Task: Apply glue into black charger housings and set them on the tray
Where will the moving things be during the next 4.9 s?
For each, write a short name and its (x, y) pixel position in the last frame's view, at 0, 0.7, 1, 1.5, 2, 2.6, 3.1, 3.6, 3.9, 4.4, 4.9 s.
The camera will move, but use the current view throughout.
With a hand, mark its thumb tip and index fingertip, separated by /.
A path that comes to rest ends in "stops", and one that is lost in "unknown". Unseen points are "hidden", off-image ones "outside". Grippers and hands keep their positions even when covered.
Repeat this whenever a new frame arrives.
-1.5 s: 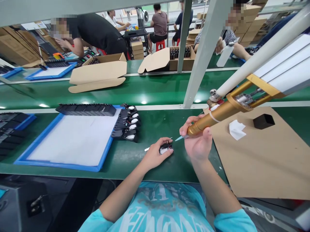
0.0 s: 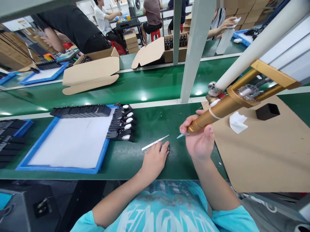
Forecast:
gold pneumatic glue dispenser: (220, 110) (211, 115) (212, 116) (217, 112) (219, 109) (216, 109) (212, 113) (219, 110) (222, 108) (222, 110) (220, 111)
black charger housing: (165, 149) (98, 131) (100, 110) (107, 107) (109, 109) stops
black charger housing: hidden hidden hidden hidden hidden hidden (223, 65) (200, 68) (165, 70) (160, 163) (158, 162)
left hand: (165, 150)/(168, 143) (91, 130)/(90, 120) (105, 113)/(100, 105) (115, 106)/(113, 100) (135, 109)/(131, 103) (156, 100)/(154, 96) unknown
right hand: (210, 124)/(197, 114) (208, 122)/(204, 115) (210, 123)/(199, 114) (213, 123)/(199, 115) (211, 122)/(198, 114) (210, 121)/(198, 114) (212, 122)/(200, 112) (213, 122)/(201, 112) (214, 120)/(201, 112) (213, 122)/(199, 114) (211, 123)/(199, 115)

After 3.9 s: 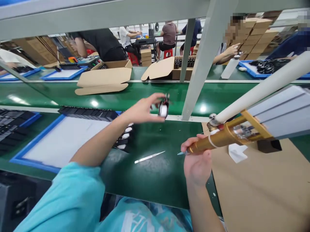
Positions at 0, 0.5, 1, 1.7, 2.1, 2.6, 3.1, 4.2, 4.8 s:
gold pneumatic glue dispenser: (219, 139) (217, 141) (215, 142) (208, 154) (208, 158) (209, 156) (209, 155) (208, 154) (209, 149)
black charger housing: (163, 108) (150, 182) (148, 182) (148, 176) (150, 172) (151, 171) (151, 170) (162, 172) (157, 170)
left hand: (164, 122)/(166, 98) (152, 202)/(159, 157) (152, 192)/(160, 165) (157, 183)/(161, 159) (158, 176)/(157, 163) (162, 173)/(159, 160) (161, 172)/(159, 160) (171, 173)/(170, 161) (163, 173)/(164, 161)
right hand: (209, 149)/(198, 137) (208, 151)/(196, 139) (206, 153)/(195, 140) (195, 166)/(185, 141) (198, 171)/(183, 143) (198, 170)/(181, 147) (198, 169)/(182, 145) (198, 167)/(180, 148) (202, 164)/(185, 137)

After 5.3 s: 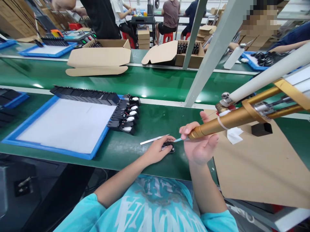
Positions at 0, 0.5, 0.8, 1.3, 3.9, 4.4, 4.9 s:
gold pneumatic glue dispenser: (227, 121) (228, 121) (227, 120) (227, 121) (218, 127) (231, 118) (224, 116)
black charger housing: (168, 146) (168, 147) (167, 150) (169, 150) (49, 96) (51, 99) (51, 99)
left hand: (171, 146)/(176, 140) (171, 151)/(176, 141) (173, 149)/(174, 145) (171, 152)/(172, 142) (61, 90)/(32, 82) (160, 96)/(161, 85) (177, 93)/(176, 88)
right hand: (218, 133)/(202, 114) (220, 133)/(202, 115) (219, 132)/(202, 114) (219, 132)/(203, 116) (238, 128)/(220, 114) (225, 128)/(210, 111) (221, 126)/(210, 112)

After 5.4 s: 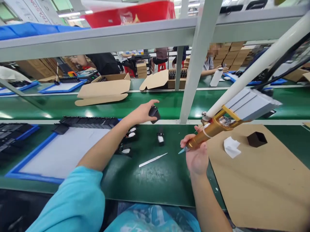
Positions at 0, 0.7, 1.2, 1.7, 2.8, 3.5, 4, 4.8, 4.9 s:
gold pneumatic glue dispenser: (210, 131) (207, 134) (206, 135) (206, 136) (204, 138) (197, 144) (194, 143) (190, 142) (190, 142)
black charger housing: (154, 113) (157, 176) (157, 174) (156, 175) (161, 180) (153, 167) (151, 166) (159, 167) (159, 167)
left hand: (157, 120)/(160, 104) (155, 176)/(153, 159) (154, 175)/(156, 162) (161, 178)/(164, 168) (164, 189)/(165, 172) (158, 171)/(156, 162) (157, 169)/(155, 160) (164, 170)/(162, 158) (165, 170)/(162, 158)
right hand: (206, 141)/(196, 129) (202, 143)/(193, 128) (201, 145)/(191, 130) (199, 145)/(189, 131) (201, 148)/(186, 133) (194, 154)/(176, 144) (191, 153)/(173, 138) (189, 151)/(170, 137) (189, 151)/(170, 138)

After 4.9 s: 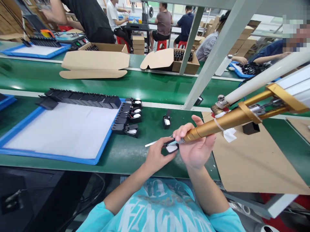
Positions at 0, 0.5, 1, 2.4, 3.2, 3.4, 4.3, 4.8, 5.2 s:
gold pneumatic glue dispenser: (219, 124) (220, 123) (225, 122) (228, 119) (228, 119) (229, 119) (229, 121) stops
black charger housing: (170, 148) (170, 145) (164, 147) (169, 147) (86, 130) stops
black charger housing: (199, 101) (199, 101) (199, 101) (199, 101) (199, 101) (199, 101) (167, 118) (170, 151) (168, 152)
left hand: (174, 151)/(172, 140) (175, 150)/(172, 140) (165, 152)/(165, 144) (168, 151)/(170, 143) (89, 127)/(82, 121) (92, 120)/(71, 109) (157, 129)/(164, 105) (162, 160)/(174, 142) (165, 162)/(168, 138)
right hand: (215, 132)/(194, 119) (216, 131)/(197, 115) (216, 131)/(201, 115) (221, 130)/(210, 116) (224, 128)/(211, 114) (225, 129)/(211, 115) (228, 131)/(212, 115) (227, 130)/(212, 115) (223, 132)/(210, 116)

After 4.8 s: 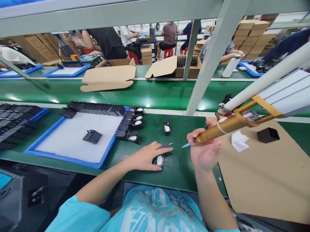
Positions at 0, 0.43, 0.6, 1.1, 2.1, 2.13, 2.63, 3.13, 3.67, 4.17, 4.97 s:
gold pneumatic glue dispenser: (224, 127) (222, 129) (222, 127) (212, 129) (211, 133) (210, 133) (211, 133) (207, 130) (205, 130) (203, 127) (220, 122)
black charger housing: (160, 159) (159, 160) (158, 160) (160, 158) (156, 155) (156, 155) (155, 155) (157, 154) (159, 156) (161, 154) (163, 152)
left hand: (160, 168)/(172, 149) (164, 170)/(167, 145) (164, 170)/(167, 144) (166, 164)/(162, 145) (165, 157)/(163, 147) (165, 157)/(163, 148) (164, 157)/(162, 149) (165, 156)/(164, 147) (172, 157)/(169, 146) unknown
right hand: (221, 139)/(207, 122) (216, 141)/(204, 123) (215, 140)/(202, 123) (204, 141)/(189, 123) (202, 144)/(185, 126) (202, 144)/(185, 126) (202, 144)/(187, 134) (202, 141)/(184, 125) (199, 141)/(183, 132) (206, 145)/(186, 120) (215, 131)/(202, 119)

